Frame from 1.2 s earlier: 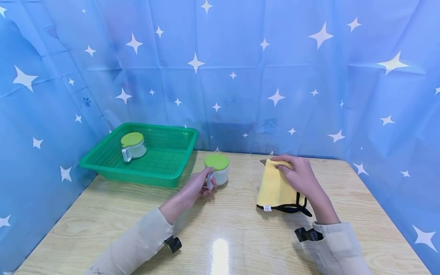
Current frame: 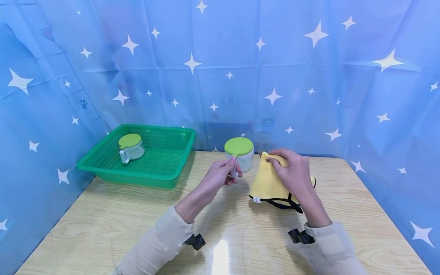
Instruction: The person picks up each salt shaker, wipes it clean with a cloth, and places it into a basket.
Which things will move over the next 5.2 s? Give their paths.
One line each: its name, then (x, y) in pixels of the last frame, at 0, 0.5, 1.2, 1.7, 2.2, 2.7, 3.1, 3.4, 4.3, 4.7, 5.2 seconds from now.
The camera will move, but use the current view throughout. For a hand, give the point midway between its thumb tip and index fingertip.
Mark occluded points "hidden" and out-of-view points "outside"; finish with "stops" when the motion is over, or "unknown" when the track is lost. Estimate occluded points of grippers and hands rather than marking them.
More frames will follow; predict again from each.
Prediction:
yellow cloth with black trim: (274, 183) (267, 187) (265, 190) (263, 190) (263, 192) stops
right hand: (275, 157) (266, 161) (263, 163) (263, 163) (263, 165) (261, 168) (262, 166) (260, 168) (259, 168) (264, 166) (263, 166)

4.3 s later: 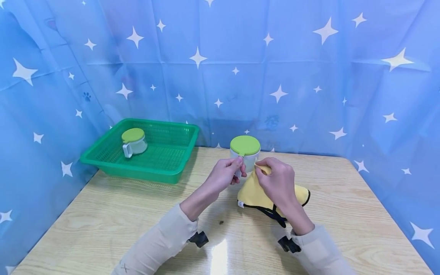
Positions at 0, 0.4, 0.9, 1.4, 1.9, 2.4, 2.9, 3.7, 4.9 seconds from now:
left hand: (249, 166) (250, 166) (249, 167) (250, 167) (249, 167) (245, 163) (240, 158) stops
right hand: (264, 165) (269, 164) (268, 164) (268, 163) (266, 163) (273, 158) (264, 162) (271, 158) (270, 160)

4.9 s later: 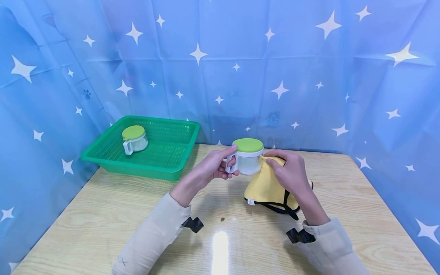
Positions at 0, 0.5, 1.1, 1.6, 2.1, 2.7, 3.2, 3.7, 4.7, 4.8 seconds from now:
clear salt shaker with green lid and white handle: (247, 156) (252, 160) (253, 162) (256, 165) (251, 163) (254, 166) (248, 160) (253, 164) stops

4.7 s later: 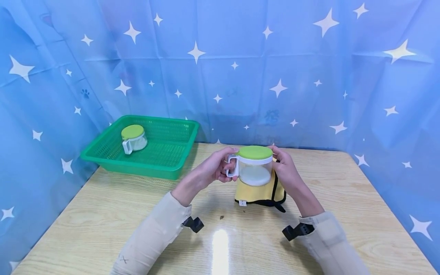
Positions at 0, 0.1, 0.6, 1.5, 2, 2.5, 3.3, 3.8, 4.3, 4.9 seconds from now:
clear salt shaker with green lid and white handle: (255, 165) (253, 164) (249, 163) (251, 164) (249, 161) (248, 161) (250, 163) (251, 164) (251, 163) (243, 153)
yellow cloth with black trim: (265, 189) (265, 188) (271, 185) (273, 186) (273, 184) (272, 185) (275, 186) (272, 187) (271, 185) (273, 180)
right hand: (268, 156) (268, 155) (273, 153) (272, 154) (273, 154) (273, 155) (274, 155) (271, 154) (272, 154) (279, 150)

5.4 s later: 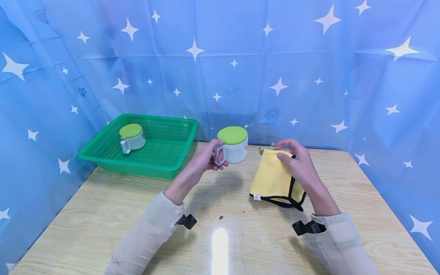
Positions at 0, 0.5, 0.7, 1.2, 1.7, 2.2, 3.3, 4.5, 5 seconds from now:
clear salt shaker with green lid and white handle: (233, 144) (217, 137) (210, 135) (197, 134) (186, 132) (169, 129) (156, 137) stops
left hand: (225, 151) (214, 146) (208, 144) (195, 142) (183, 139) (167, 133) (157, 135) (154, 144) (154, 145)

